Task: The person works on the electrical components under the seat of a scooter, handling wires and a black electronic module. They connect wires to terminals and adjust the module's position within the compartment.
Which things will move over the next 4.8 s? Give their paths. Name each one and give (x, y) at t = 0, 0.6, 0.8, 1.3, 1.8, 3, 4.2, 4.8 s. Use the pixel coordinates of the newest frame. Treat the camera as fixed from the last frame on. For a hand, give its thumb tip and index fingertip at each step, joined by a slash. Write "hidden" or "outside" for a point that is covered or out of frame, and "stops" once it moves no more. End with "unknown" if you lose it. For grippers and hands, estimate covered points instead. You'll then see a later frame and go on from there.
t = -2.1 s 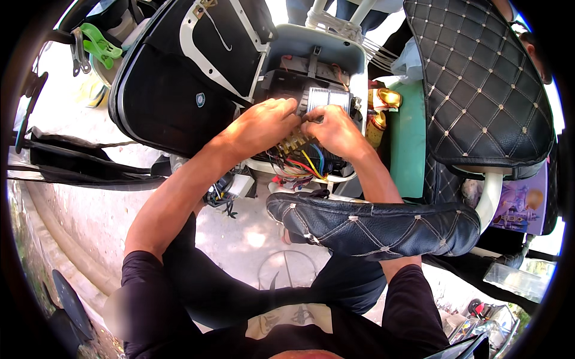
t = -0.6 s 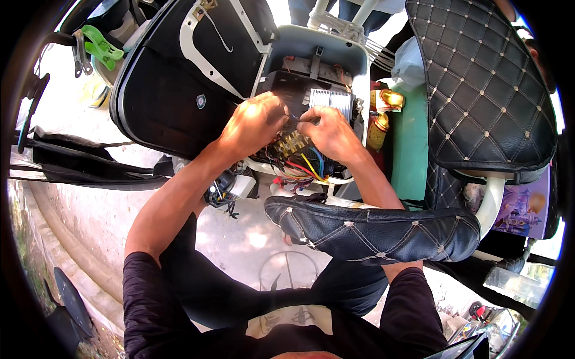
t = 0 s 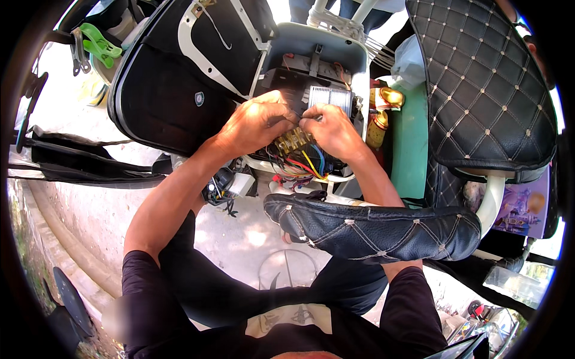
left hand: (286, 122)/(290, 118) (286, 122)/(288, 119) (284, 123)/(286, 119) (292, 121)/(287, 123) (276, 135)/(283, 127) (284, 130)/(293, 118) (288, 126)/(292, 121) (295, 115)/(290, 112)

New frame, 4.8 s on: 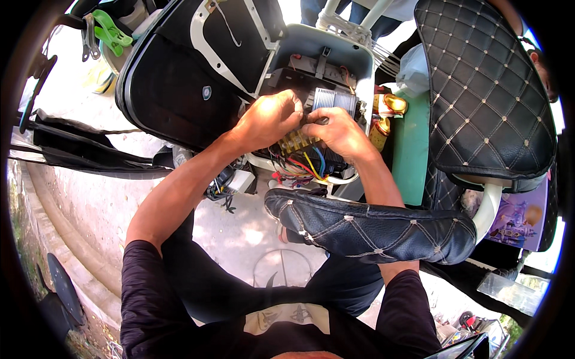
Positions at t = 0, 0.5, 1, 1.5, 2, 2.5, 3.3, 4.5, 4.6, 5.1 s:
left hand: (300, 115)/(295, 112) (297, 108)/(297, 105) (298, 113)/(294, 107) (291, 119)/(296, 114) (294, 126)/(294, 120) (291, 122)/(291, 117) (292, 134)/(289, 127) (301, 115)/(294, 115) (302, 116)/(298, 113) (296, 122)/(297, 118)

